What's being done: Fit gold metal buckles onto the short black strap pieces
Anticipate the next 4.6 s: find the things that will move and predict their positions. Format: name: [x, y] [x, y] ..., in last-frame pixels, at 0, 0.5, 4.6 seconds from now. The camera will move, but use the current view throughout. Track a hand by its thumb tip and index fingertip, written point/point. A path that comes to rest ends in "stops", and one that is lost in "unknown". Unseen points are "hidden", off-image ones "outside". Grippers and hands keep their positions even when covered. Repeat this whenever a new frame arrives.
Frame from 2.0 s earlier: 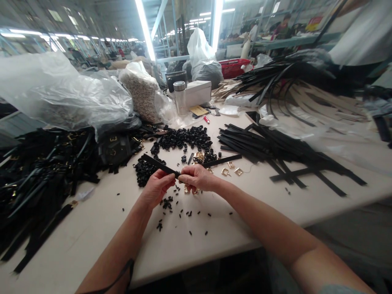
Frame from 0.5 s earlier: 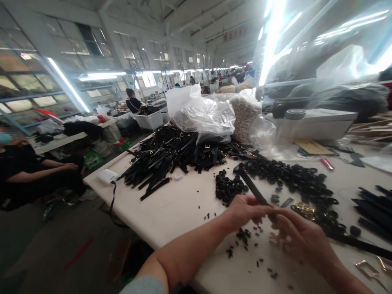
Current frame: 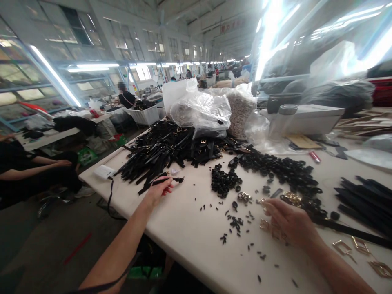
left hand: [173, 177]/[171, 179] [158, 186]/[157, 179] unknown

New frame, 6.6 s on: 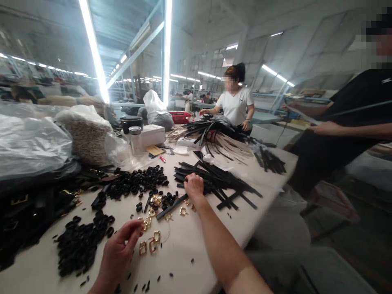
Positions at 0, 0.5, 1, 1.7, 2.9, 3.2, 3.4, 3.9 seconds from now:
short black strap piece: [189, 179] [170, 183] [136, 221] [134, 224] [132, 221] [135, 222] [142, 214] [149, 204]
left hand: [138, 233]/[139, 226] [137, 228]/[136, 218] [127, 222]/[128, 214] [127, 222]/[126, 211] [127, 220]/[124, 219] [130, 222]/[126, 214] [116, 219]/[115, 212] [96, 233]/[98, 232]
right hand: [184, 183]/[185, 182] [172, 186]/[170, 184] [140, 223]/[139, 220] [138, 225]/[138, 224] [133, 225]/[133, 219] [133, 226]/[136, 224] [140, 216]/[142, 217] [148, 205]/[150, 206]

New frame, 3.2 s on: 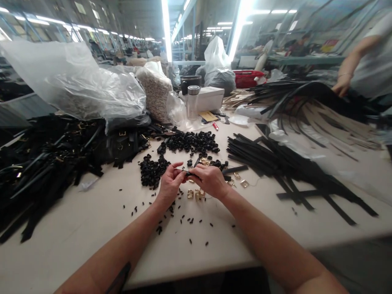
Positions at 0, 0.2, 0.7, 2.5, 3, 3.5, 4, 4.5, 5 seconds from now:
short black strap piece: [190, 174] [196, 170] [202, 164] hidden hidden [190, 175] [193, 176] [210, 160] [213, 156]
left hand: [187, 172]/[183, 165] [177, 166]/[176, 160] [163, 170]/[164, 170] unknown
right hand: [189, 176]/[190, 176] [195, 171]/[196, 172] [202, 165]/[203, 166] unknown

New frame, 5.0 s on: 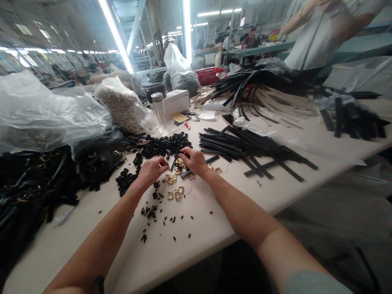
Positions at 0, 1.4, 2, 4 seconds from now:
short black strap piece: [183, 154] [163, 168] [165, 166] hidden
left hand: [168, 169]/[167, 169] [161, 171]/[159, 169] [161, 172]/[160, 172] unknown
right hand: [179, 155]/[179, 154] [160, 176]/[164, 175] [160, 173]/[164, 174] unknown

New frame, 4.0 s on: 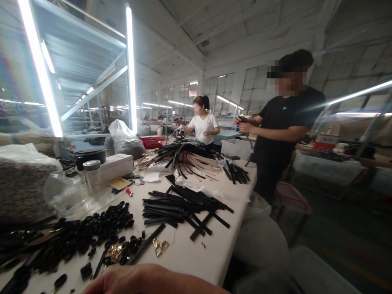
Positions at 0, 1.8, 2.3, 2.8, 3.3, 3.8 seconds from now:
short black strap piece: hidden hidden hidden outside outside [68, 292]

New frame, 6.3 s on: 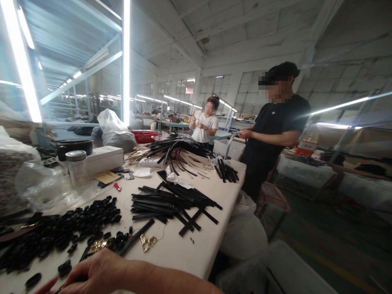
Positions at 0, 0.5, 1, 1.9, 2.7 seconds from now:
short black strap piece: hidden outside outside [60, 258] [63, 255]
gold metal buckle: hidden outside outside outside [63, 293]
right hand: outside outside outside/[82, 293] outside [59, 272]/[60, 285]

